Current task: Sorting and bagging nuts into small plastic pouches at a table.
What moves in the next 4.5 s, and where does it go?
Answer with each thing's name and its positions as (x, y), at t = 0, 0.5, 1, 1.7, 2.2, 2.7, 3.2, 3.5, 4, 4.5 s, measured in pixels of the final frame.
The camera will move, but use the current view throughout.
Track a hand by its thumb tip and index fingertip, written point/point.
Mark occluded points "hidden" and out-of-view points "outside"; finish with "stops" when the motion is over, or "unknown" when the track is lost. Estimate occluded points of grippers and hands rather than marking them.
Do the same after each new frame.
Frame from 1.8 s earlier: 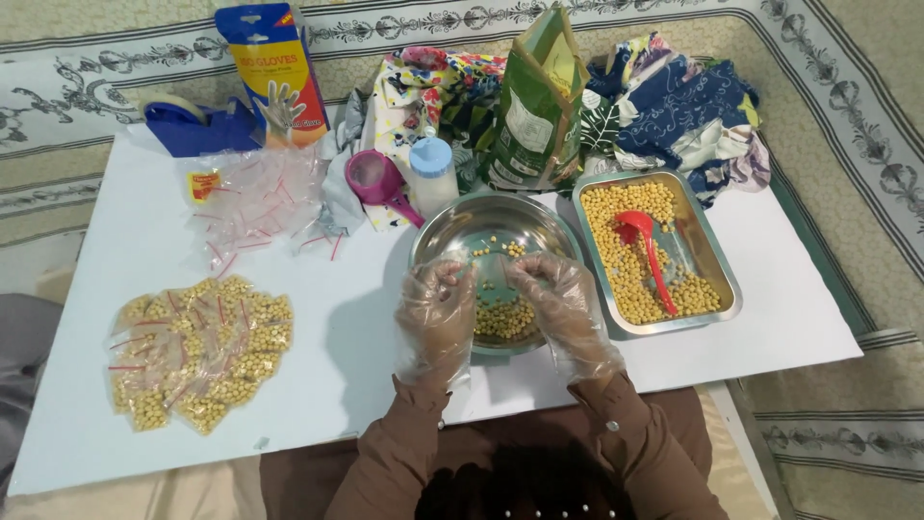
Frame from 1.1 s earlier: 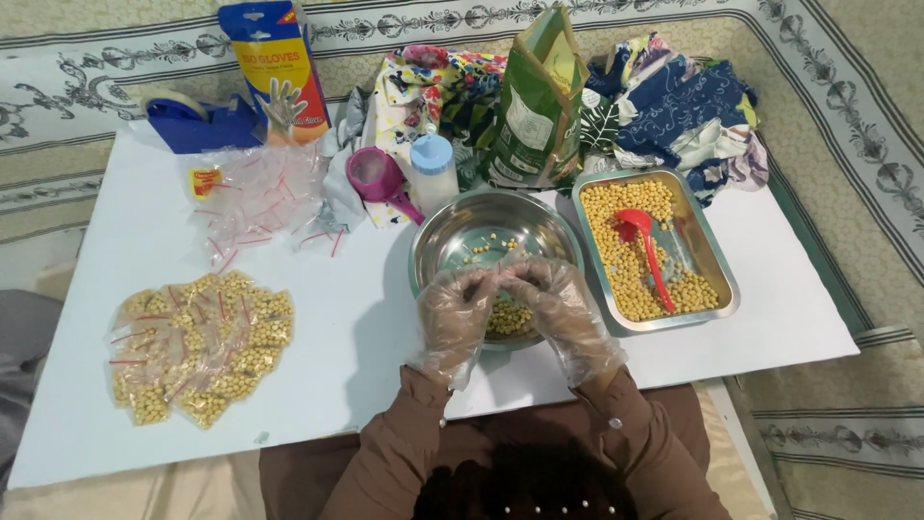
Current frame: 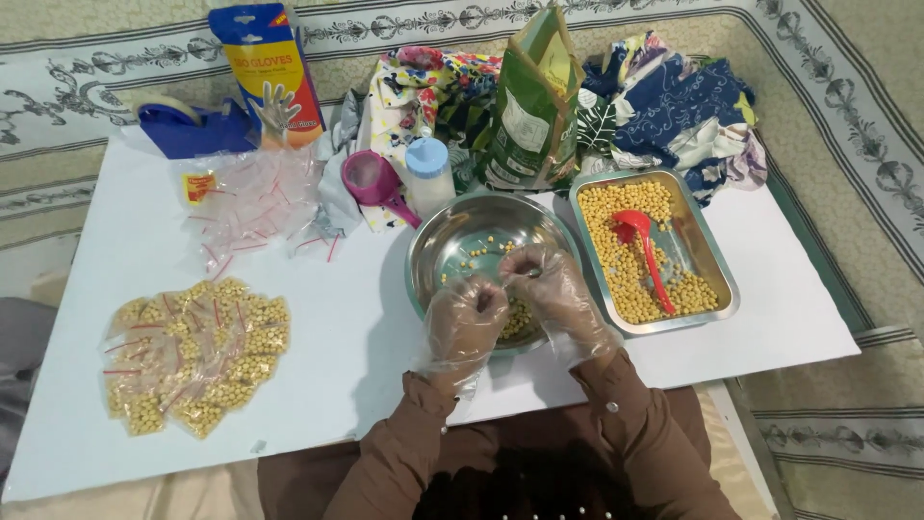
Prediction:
small clear zip pouch: (500, 277) (495, 274) (492, 274) (462, 266) (462, 274) (468, 272) (480, 271) stops
left hand: (492, 287)/(488, 310) (520, 295)/(507, 251) (522, 285)/(495, 243) (483, 269)/(463, 251) (485, 276)/(472, 254) (497, 272)/(473, 250) (496, 283)/(481, 264) (493, 275)/(481, 263) stops
right hand: (499, 282)/(496, 268) (501, 285)/(511, 271) (489, 271)/(501, 258) (480, 285)/(487, 255) (500, 296)/(510, 278) (498, 310)/(516, 298) (522, 268)/(509, 257) (500, 268)/(489, 256) (496, 274)/(477, 258) (506, 264)/(475, 243)

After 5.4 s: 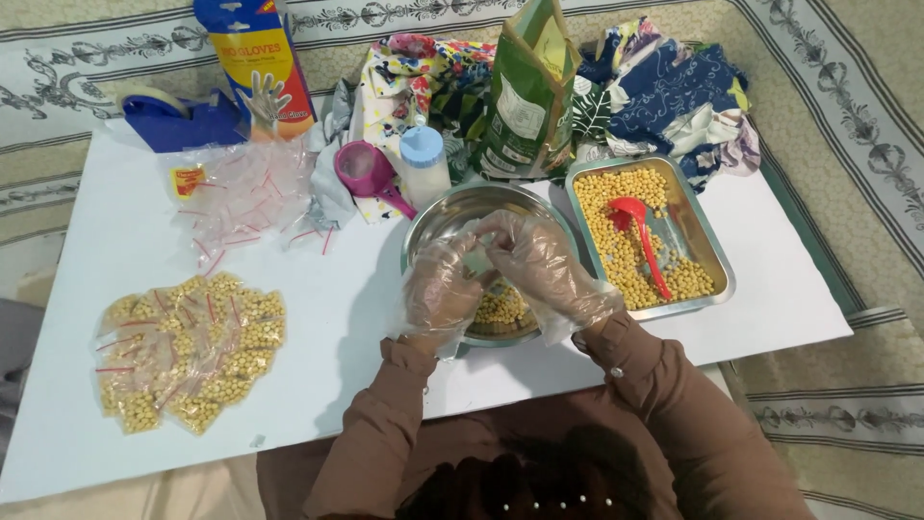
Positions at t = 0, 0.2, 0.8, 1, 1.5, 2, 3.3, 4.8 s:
small clear zip pouch: (475, 263) (475, 265) (460, 263) (451, 265) (460, 271) (463, 270) (460, 270) (466, 276)
left hand: (491, 260)/(473, 233) (501, 271)/(480, 234) (468, 257)/(456, 237) (460, 256)/(460, 240) (476, 267)/(472, 245) (485, 267)/(469, 249) (487, 265)/(469, 246) (492, 276)/(465, 249)
right hand: (502, 247)/(476, 228) (501, 250)/(473, 231) (483, 266)/(500, 252) (493, 314)/(505, 295) (506, 326)/(513, 262) (497, 296)/(512, 293) (504, 238)/(487, 223) (514, 290)/(509, 290)

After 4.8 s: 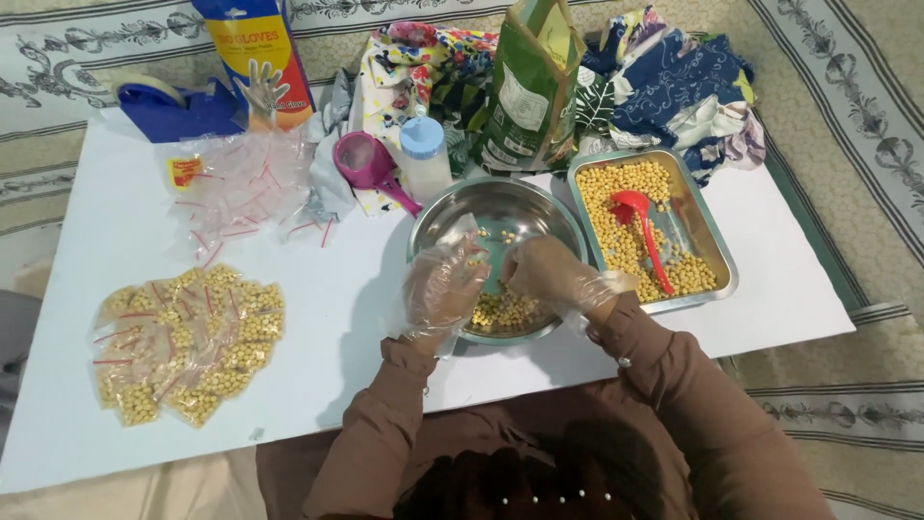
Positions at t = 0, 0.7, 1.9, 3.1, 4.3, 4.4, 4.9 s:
left hand: (492, 267)/(466, 240) (483, 276)/(473, 247) (485, 258)/(463, 227) (488, 274)/(472, 261) (482, 279)/(468, 224) stops
right hand: (515, 282)/(510, 282) (488, 257)/(473, 244) (477, 315)/(501, 292) (476, 258)/(466, 252) (502, 274)/(510, 267) (494, 266)/(502, 258) (491, 267)/(484, 258)

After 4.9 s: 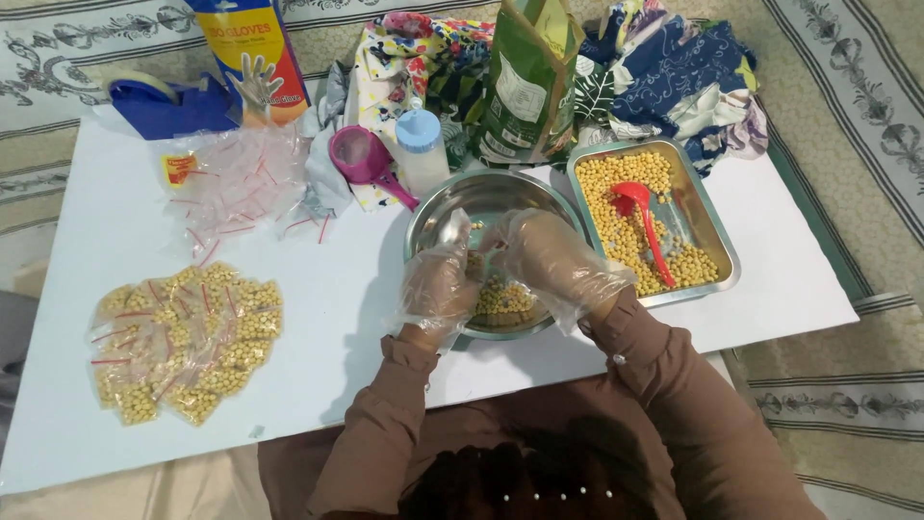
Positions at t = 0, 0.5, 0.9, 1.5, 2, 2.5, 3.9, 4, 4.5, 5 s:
small clear zip pouch: (474, 266) (476, 261) (490, 255) (492, 258) (491, 261) (499, 259) (483, 259) (483, 263) (426, 272) (314, 325)
left hand: (481, 271)/(467, 223) (483, 276)/(471, 217) (492, 265)/(488, 238) (488, 250)/(482, 239) (476, 248)/(486, 242) (494, 250)/(493, 246) (468, 248)/(468, 248) (467, 249)/(467, 248) (399, 268)/(397, 269) (273, 336)/(273, 339)
right hand: (489, 263)/(481, 255) (493, 261)/(481, 252) (511, 245)/(501, 238) (509, 247)/(499, 238) (505, 245)/(498, 244) (503, 248)/(500, 240) (495, 233)/(488, 236) (489, 239)/(484, 242) (421, 264)/(413, 257) (294, 321)/(279, 321)

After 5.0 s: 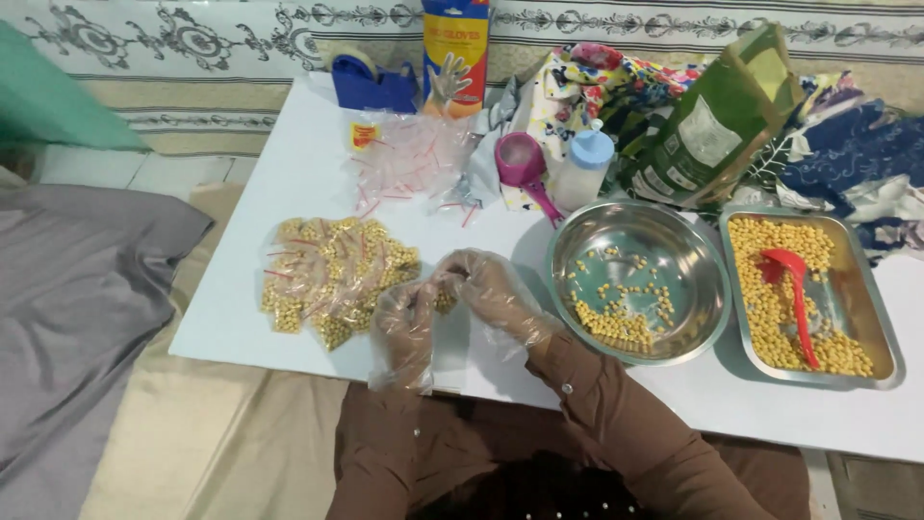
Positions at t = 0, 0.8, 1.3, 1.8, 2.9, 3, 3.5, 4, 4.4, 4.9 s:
small clear zip pouch: (443, 295) (398, 247) (401, 250) (398, 250) (387, 244) stops
small clear zip pouch: hidden hidden hidden hidden hidden hidden hidden (459, 206) (499, 212) (611, 235)
left hand: (431, 289)/(428, 292) (377, 242)/(364, 219) (400, 250)/(386, 236) (397, 261)/(382, 220) (456, 220)/(441, 206) (451, 216)/(435, 206) (437, 213)/(425, 207) (454, 206)/(452, 200) (506, 213)/(505, 204) (618, 255)/(613, 237)
right hand: (449, 282)/(437, 278) (391, 222)/(388, 209) (383, 223)/(366, 219) (391, 226)/(373, 215) (462, 218)/(457, 189) (459, 222)/(455, 192) (464, 211)/(457, 199) (461, 199)/(461, 194) (501, 203)/(516, 177) (623, 239)/(640, 207)

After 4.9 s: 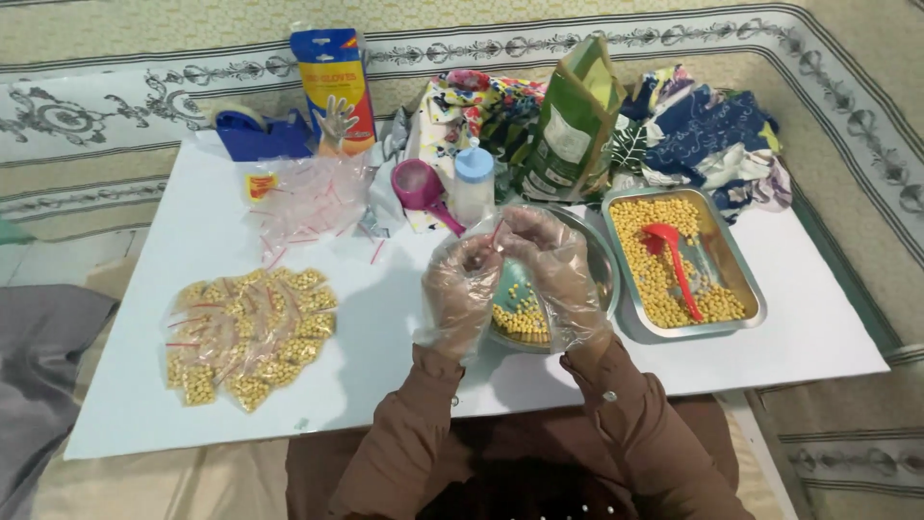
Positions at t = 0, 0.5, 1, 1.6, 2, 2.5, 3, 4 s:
small clear zip pouch: (488, 243) (527, 255) (526, 256) (520, 259) (524, 267) stops
left hand: (498, 259)/(490, 244) (540, 274)/(536, 255) (523, 269)/(497, 235) (519, 265)/(507, 253) (511, 265)/(501, 254) (509, 264)/(508, 257) (552, 288)/(532, 238) (536, 283)/(522, 251)
right hand: (497, 244)/(506, 213) (529, 255)/(535, 230) (550, 264)/(540, 233) (538, 261)/(539, 231) (542, 279)/(534, 250) (544, 265)/(534, 258) (523, 276)/(530, 257) (528, 268)/(529, 241)

